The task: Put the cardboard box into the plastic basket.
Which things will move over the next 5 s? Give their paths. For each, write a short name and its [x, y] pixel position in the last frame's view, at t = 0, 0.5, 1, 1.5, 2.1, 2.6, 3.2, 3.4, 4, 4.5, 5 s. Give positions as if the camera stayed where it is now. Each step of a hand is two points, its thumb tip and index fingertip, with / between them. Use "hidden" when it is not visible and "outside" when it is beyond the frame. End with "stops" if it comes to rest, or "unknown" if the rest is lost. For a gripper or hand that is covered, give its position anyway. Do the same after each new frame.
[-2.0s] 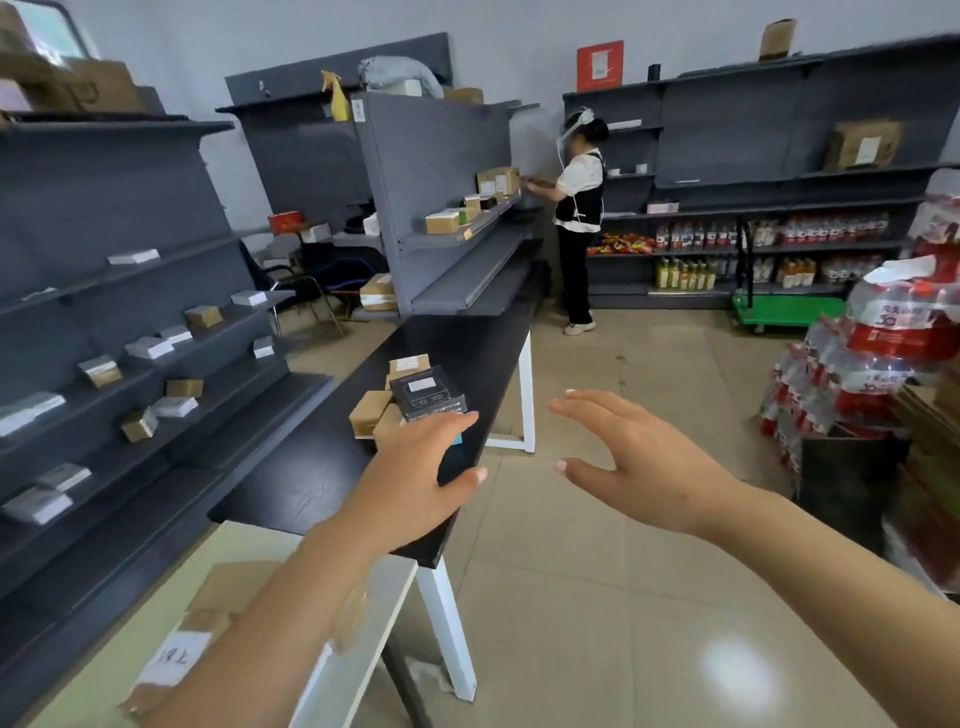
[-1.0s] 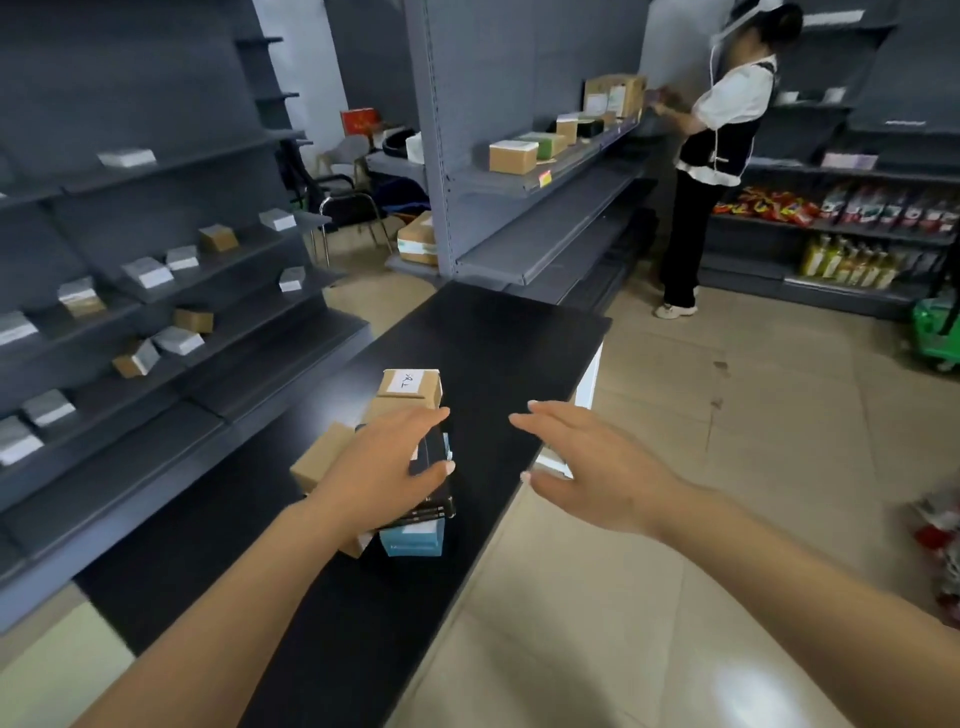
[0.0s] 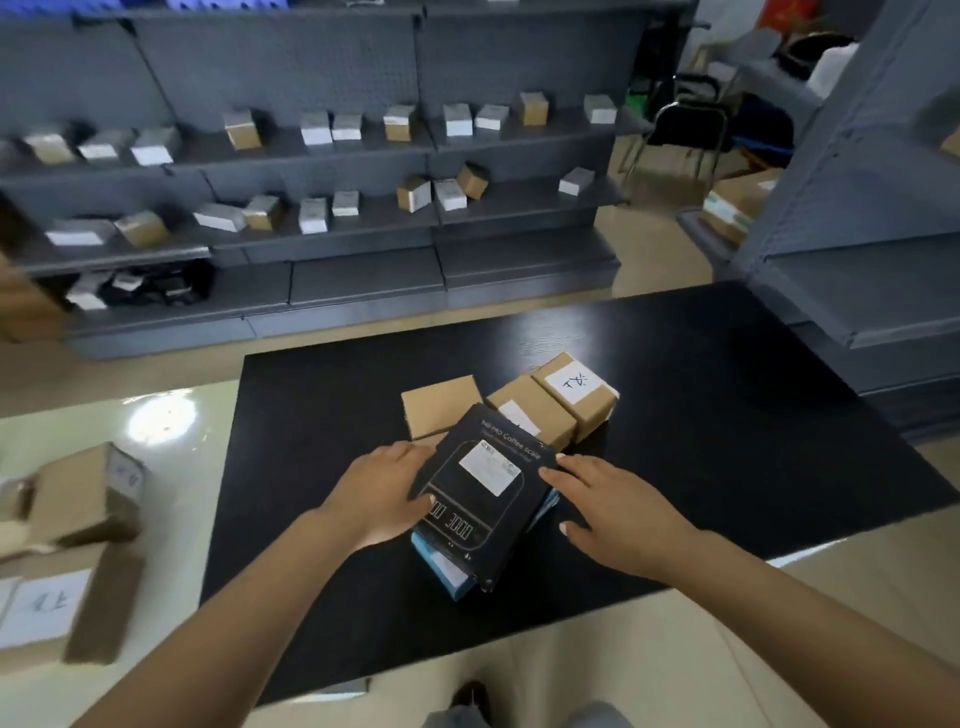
black coffee scale box: [483, 488] [488, 487] [498, 492] [500, 487] [501, 486] [483, 461] [406, 454] [398, 391] [471, 322] [427, 348] outside
left hand: [437, 487]/[441, 435] [466, 520]/[428, 459] [517, 539]/[434, 479] [516, 540]/[462, 476] [546, 539]/[472, 467] [503, 507]/[473, 444] [421, 460]/[368, 393] [393, 397]/[332, 323] [422, 323]/[413, 272] [482, 423]/[366, 325] outside
right hand: [556, 516]/[535, 456] [554, 491]/[523, 441] [576, 490]/[535, 439] [581, 497]/[546, 435] [572, 485]/[542, 417] [526, 460]/[506, 381] [475, 449]/[450, 367] [474, 442]/[450, 347] [528, 387]/[523, 277] [501, 404]/[455, 308] [114, 699]/outside

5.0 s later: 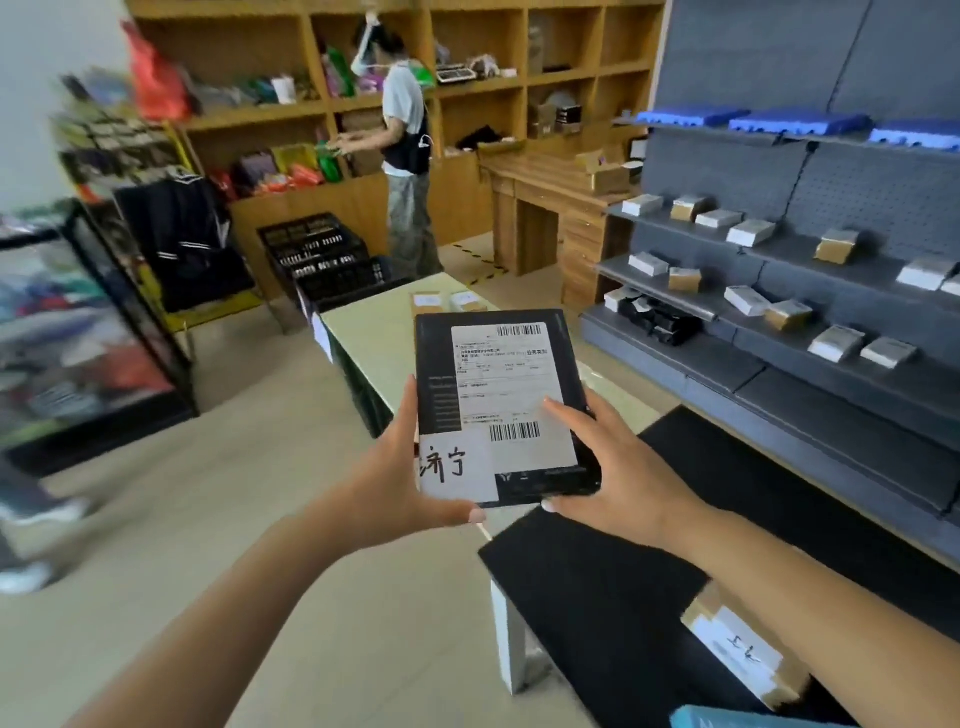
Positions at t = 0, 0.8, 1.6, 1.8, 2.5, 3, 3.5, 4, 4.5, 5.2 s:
black coffee scale box: [504, 405] [196, 238] [149, 226] [155, 221] [250, 199] [316, 221] [365, 269] [391, 308] [405, 310] [392, 291]
left hand: [483, 507]/[430, 359] [189, 311]/[99, 221] [143, 255]/[103, 220] [146, 250]/[116, 213] [235, 222]/[224, 190] [291, 231]/[305, 208] [339, 273]/[360, 258] [367, 307]/[385, 300] [387, 310]/[398, 304] [361, 243]/[375, 240]
right hand: [546, 498]/[540, 394] [248, 300]/[231, 228] [181, 255]/[169, 218] [180, 249]/[172, 214] [257, 216]/[259, 192] [305, 233]/[322, 219] [347, 275]/[367, 267] [375, 311]/[393, 307] [388, 314]/[404, 311] [363, 234]/[377, 230]

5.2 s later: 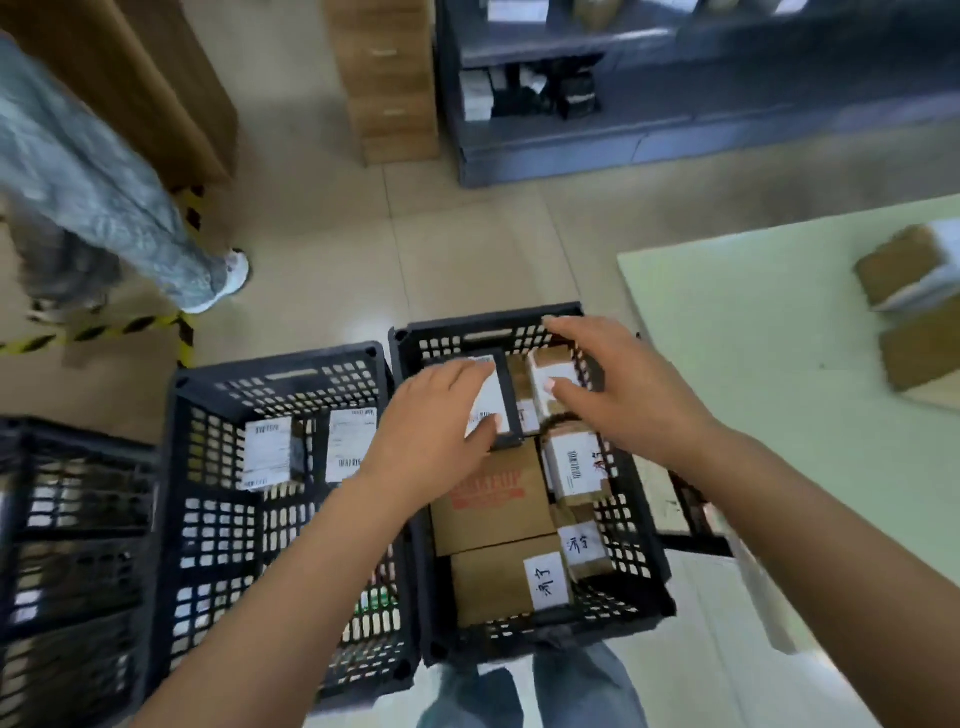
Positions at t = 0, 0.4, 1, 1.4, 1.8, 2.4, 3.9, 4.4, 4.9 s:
left hand: [495, 414]/[488, 356] outside unknown
right hand: [546, 381]/[540, 318] outside unknown

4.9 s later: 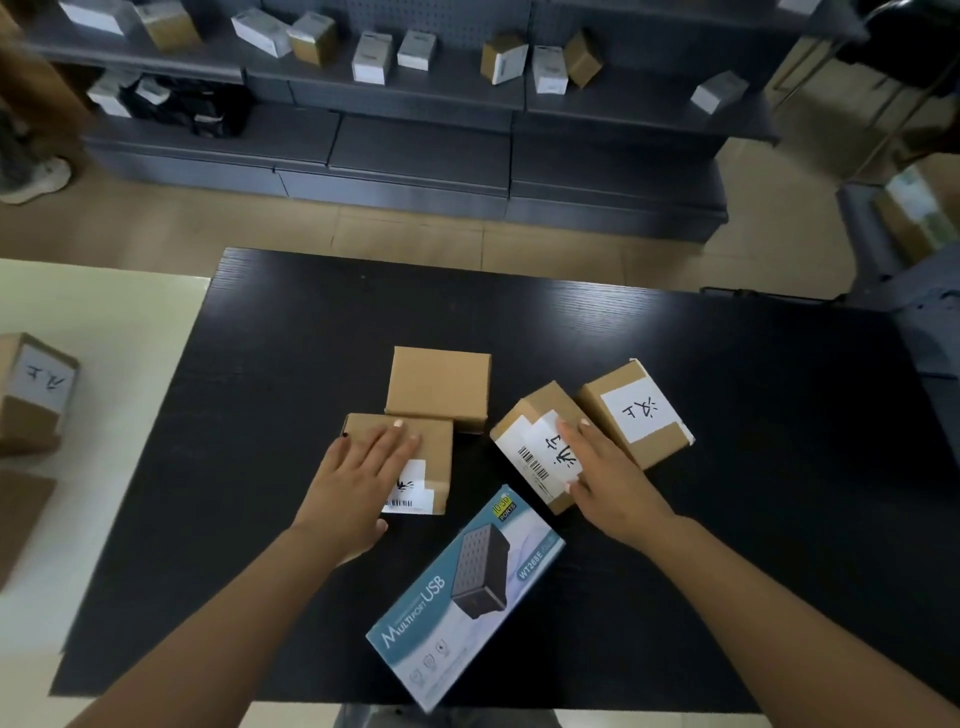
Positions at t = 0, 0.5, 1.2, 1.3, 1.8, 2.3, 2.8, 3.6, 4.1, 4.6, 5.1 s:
small cardboard box with white shipping label: [546, 446] [557, 449] [556, 440] [549, 436] [576, 400] [579, 357] [570, 308] [527, 336] [534, 323] [508, 295] [325, 452]
small cardboard box with white barcode label: [399, 464] [392, 468] [375, 456] [370, 451] [360, 459] stops
left hand: [393, 520]/[408, 425] [398, 480]/[387, 417] [369, 480]/[334, 408] [368, 481]/[334, 407] [479, 427]/[446, 331] [551, 408]/[502, 273] [615, 375]/[530, 208] [513, 429]/[543, 262] [499, 426]/[431, 220] [450, 303]/[344, 193] [320, 580]/[139, 482]
right hand: [570, 478]/[565, 411] [579, 477]/[589, 413] [543, 490]/[585, 402] [544, 490]/[583, 398] [591, 474]/[640, 333] [595, 440]/[653, 269] [561, 406]/[634, 231] [552, 361]/[603, 210] [592, 363]/[676, 175] [607, 319]/[667, 135] [412, 449]/[390, 266]

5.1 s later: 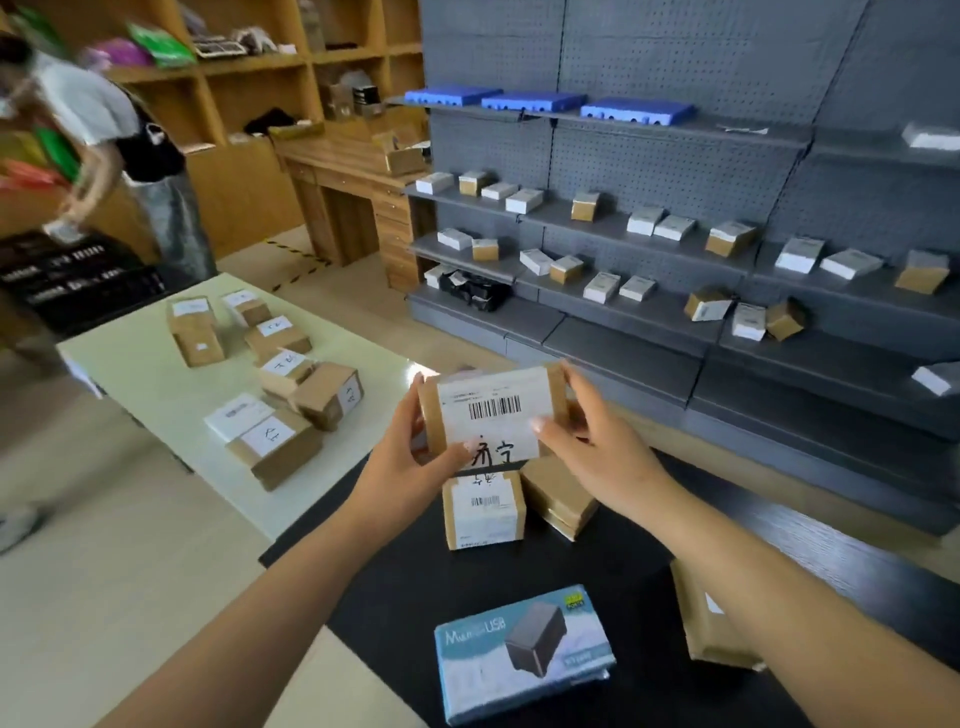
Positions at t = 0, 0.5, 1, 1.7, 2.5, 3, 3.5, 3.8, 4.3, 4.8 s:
small cardboard box with white shipping label: [497, 417] [133, 463] outside outside outside outside [22, 201] [54, 208] [90, 258] [116, 327]
left hand: [478, 448]/[450, 382] [96, 540]/outside outside outside outside outside [5, 212]/[13, 184] [50, 218]/[67, 197] [77, 259]/[99, 246] [98, 313]/[121, 306]
right hand: [533, 418]/[553, 353] [176, 504]/[137, 381] outside outside outside outside [22, 216]/[45, 189] [41, 223]/[81, 203] [63, 263]/[104, 254] [83, 319]/[121, 319]

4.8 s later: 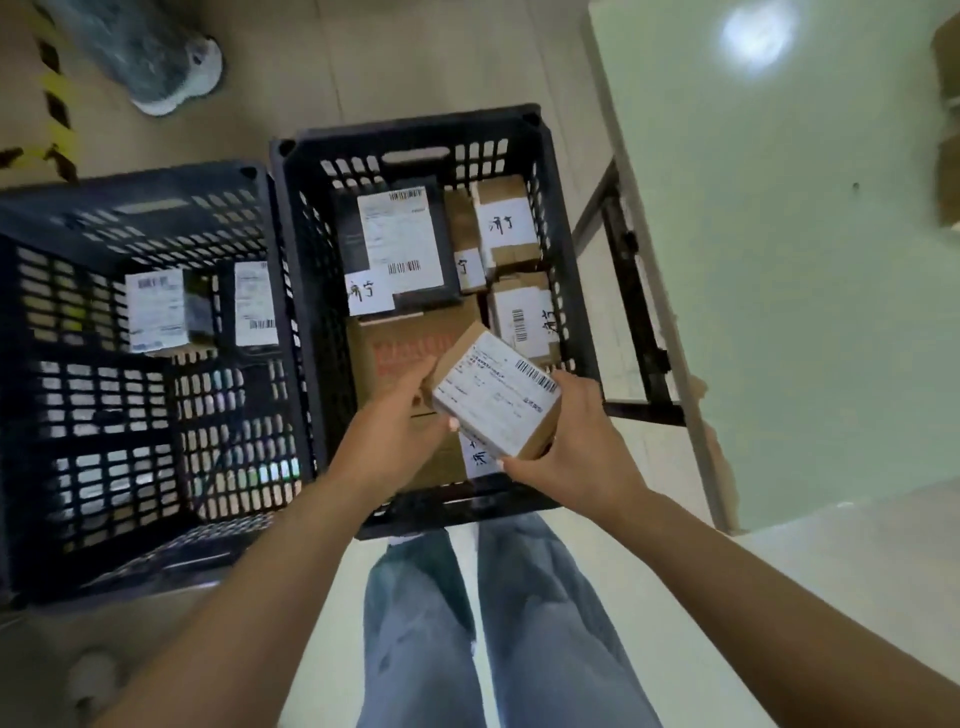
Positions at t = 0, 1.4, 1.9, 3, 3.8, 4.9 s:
small cardboard box with white shipping label: [495, 395] [538, 423] [533, 417] hidden hidden hidden
left hand: [457, 416]/[444, 351] [525, 429]/[516, 373] [516, 404]/[507, 373] unknown
right hand: [493, 456]/[544, 365] [534, 459]/[548, 416] [530, 460]/[538, 414] unknown

